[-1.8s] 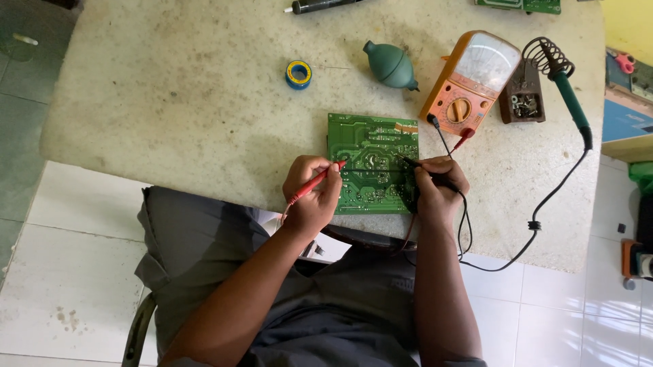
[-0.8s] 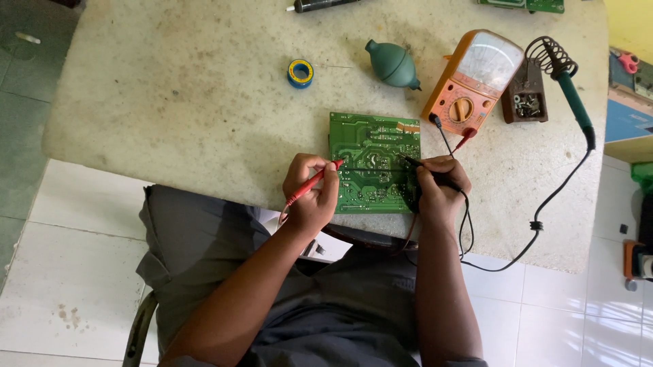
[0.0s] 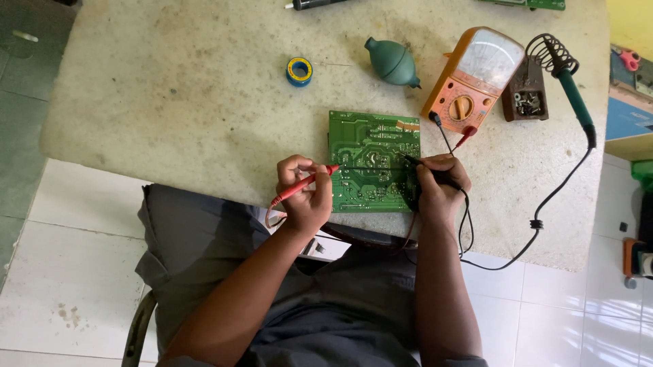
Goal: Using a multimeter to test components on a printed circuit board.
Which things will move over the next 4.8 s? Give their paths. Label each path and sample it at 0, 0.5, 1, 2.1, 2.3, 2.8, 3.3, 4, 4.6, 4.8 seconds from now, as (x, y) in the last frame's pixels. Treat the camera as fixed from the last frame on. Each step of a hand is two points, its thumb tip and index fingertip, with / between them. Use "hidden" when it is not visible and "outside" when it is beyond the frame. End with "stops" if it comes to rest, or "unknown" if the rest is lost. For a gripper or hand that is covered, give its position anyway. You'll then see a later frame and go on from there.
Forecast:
black multimeter probe: (431, 171) (430, 171) (430, 171) (436, 173) (439, 178) stops
left hand: (323, 166)/(314, 167) (324, 167)/(316, 169) (325, 167)/(318, 169) (325, 168)/(319, 171) (325, 168)/(319, 170) (326, 167)/(320, 171) (326, 168)/(320, 171) (339, 170)/(332, 169) stops
right hand: (421, 165)/(427, 170) (422, 165)/(427, 170) (421, 166)/(428, 169) (427, 168)/(433, 172) (429, 174)/(437, 179) stops

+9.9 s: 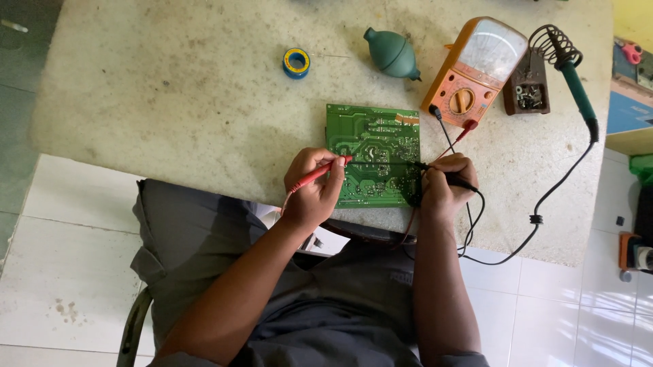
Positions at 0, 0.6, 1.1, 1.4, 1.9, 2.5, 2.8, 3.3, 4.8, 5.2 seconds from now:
black multimeter probe: (444, 175) (443, 175) (428, 169) (424, 171) stops
right hand: (430, 172)/(439, 175) (429, 171)/(439, 174) (416, 165)/(427, 167) (407, 168)/(420, 170) stops

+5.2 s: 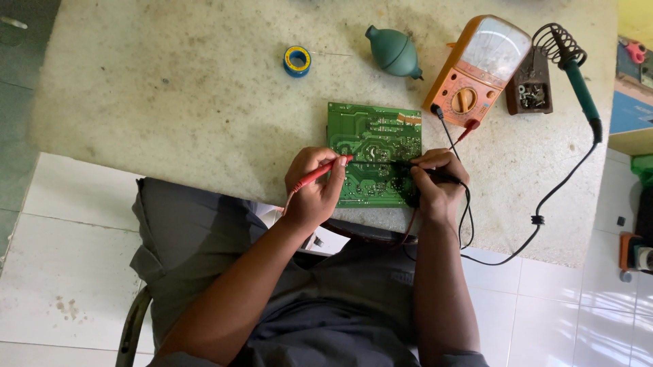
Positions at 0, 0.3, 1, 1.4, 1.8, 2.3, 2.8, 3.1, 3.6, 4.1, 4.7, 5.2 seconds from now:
black multimeter probe: (424, 170) (424, 170) (424, 170) (425, 171) (425, 171) (438, 156) (428, 154) (426, 154) (426, 153) (425, 153) (426, 152) (427, 163)
right hand: (412, 168)/(423, 170) (412, 167)/(423, 169) (412, 168)/(423, 169) (410, 167)/(422, 168) (411, 167)/(423, 169) (425, 150)/(435, 155) (417, 148)/(427, 154) (415, 147)/(424, 152) (414, 146)/(424, 151) (414, 148)/(424, 152) (419, 151)/(426, 153) (418, 162)/(427, 164)

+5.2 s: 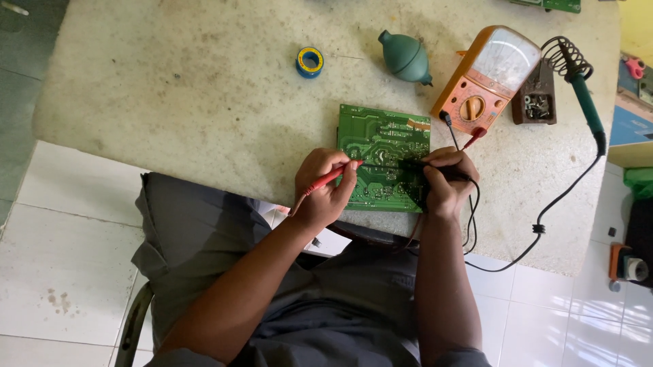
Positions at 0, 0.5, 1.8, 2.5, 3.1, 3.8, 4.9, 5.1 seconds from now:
black multimeter probe: (435, 169) (434, 168) (435, 168) (434, 168) (420, 165) stops
left hand: (355, 161)/(350, 165) (355, 162)/(349, 164) (362, 164)/(355, 164) (361, 163)/(355, 165) (361, 162)/(354, 165) (360, 162)/(354, 164) (367, 165)/(363, 164) (368, 165)/(364, 165)
right hand: (425, 167)/(435, 170) (425, 167)/(434, 169) (425, 165)/(435, 168) (426, 166)/(435, 169) (405, 164)/(414, 163) stops

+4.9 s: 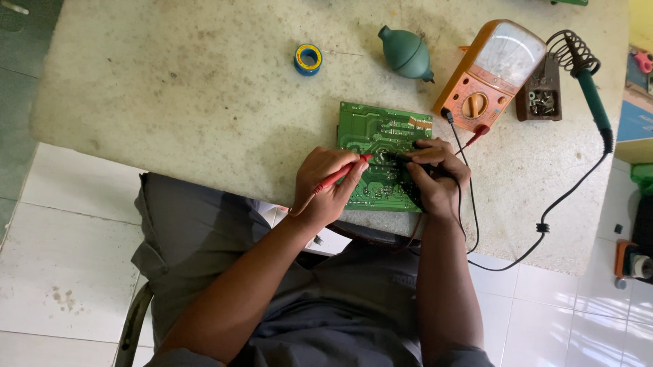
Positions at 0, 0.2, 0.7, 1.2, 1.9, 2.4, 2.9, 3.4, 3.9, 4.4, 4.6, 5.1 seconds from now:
black multimeter probe: (420, 164) (420, 163) (426, 162) (423, 164) (431, 165) (428, 166) (428, 165) (427, 166) (427, 166) (430, 164) (450, 161) (441, 169)
right hand: (407, 161)/(415, 161) (407, 161)/(416, 161) (411, 161)/(420, 161) (408, 162)/(418, 159) (414, 161)/(425, 163) (412, 164)/(422, 165) (411, 164)/(421, 164) (412, 163)/(420, 164) (411, 164)/(421, 164) (416, 163)/(426, 163) (440, 161)/(453, 165) (432, 170)/(437, 170)

